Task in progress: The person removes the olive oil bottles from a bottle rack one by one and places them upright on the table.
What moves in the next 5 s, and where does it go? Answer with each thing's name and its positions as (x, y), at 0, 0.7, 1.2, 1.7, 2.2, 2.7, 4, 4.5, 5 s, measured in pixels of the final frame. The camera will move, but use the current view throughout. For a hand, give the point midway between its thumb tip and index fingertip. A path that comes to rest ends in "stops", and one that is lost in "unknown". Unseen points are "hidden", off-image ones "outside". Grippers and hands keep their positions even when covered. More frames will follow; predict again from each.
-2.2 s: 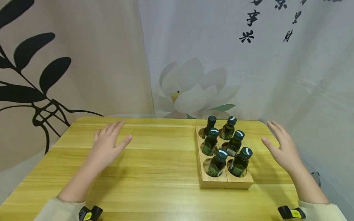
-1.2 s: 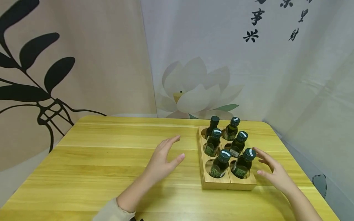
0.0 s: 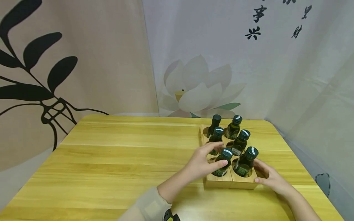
dark green olive oil bottle: (223, 163) (223, 163) (223, 163) (221, 156) (208, 141) (196, 123) (186, 129) (186, 135) (186, 136)
left hand: (223, 152) (226, 152) (226, 152) (225, 143) (212, 125) (197, 107) (186, 114) (185, 121) (185, 121)

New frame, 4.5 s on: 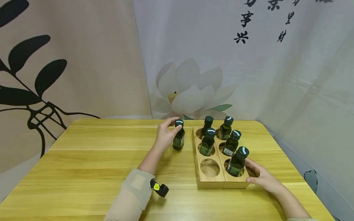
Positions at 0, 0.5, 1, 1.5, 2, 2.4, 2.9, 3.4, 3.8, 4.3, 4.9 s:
dark green olive oil bottle: (207, 143) (207, 143) (207, 143) (207, 143) (207, 143) (208, 143) (208, 143) (209, 140) (208, 136) (199, 132) (179, 124)
left hand: (177, 122) (177, 123) (183, 114) (203, 122) (208, 130) (209, 131) (210, 131) (212, 126) (211, 121) (202, 114) (179, 107)

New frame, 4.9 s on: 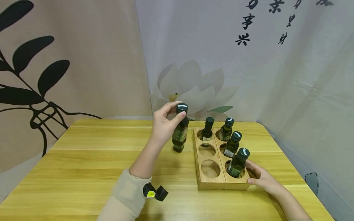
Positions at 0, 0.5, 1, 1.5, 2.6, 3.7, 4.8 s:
dark green olive oil bottle: (180, 125) (166, 122) (158, 122) (160, 128) (162, 137) stops
left hand: (181, 108) (165, 105) (157, 106) (157, 113) (160, 124) (179, 114) (208, 118)

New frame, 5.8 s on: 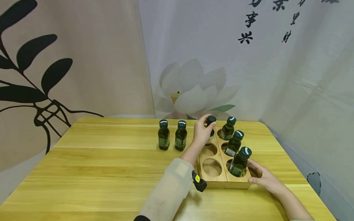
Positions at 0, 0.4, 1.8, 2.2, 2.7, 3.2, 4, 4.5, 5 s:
round olive oil bottle with cream label: (210, 129) (209, 129) (205, 114) (192, 109) (172, 109) (153, 109) (146, 122) (147, 131) (148, 135)
left hand: (210, 118) (210, 118) (207, 96) (194, 89) (172, 88) (151, 88) (143, 105) (143, 115) (144, 121)

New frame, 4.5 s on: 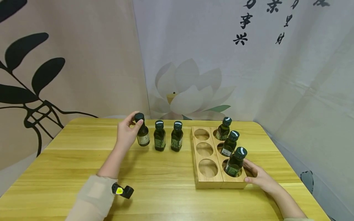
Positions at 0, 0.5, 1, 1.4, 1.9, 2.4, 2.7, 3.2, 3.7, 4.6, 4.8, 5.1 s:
left hand: (139, 116) (140, 122) (139, 122) (138, 115) (153, 114) (185, 126) (204, 134) (227, 144) (234, 148) (241, 152) (241, 151) (242, 148)

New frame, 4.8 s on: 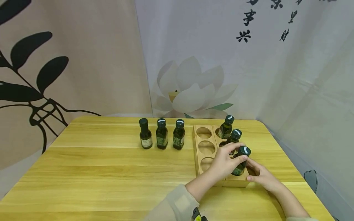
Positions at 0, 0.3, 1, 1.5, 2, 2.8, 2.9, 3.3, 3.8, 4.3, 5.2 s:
dark green olive oil bottle: (240, 162) (239, 160) (234, 149) (216, 139) (195, 135) (180, 139) (180, 141) (178, 147) (178, 150) stops
left hand: (243, 150) (244, 146) (239, 134) (220, 124) (197, 119) (180, 124) (180, 127) (178, 133) (177, 137) (179, 132) (210, 133)

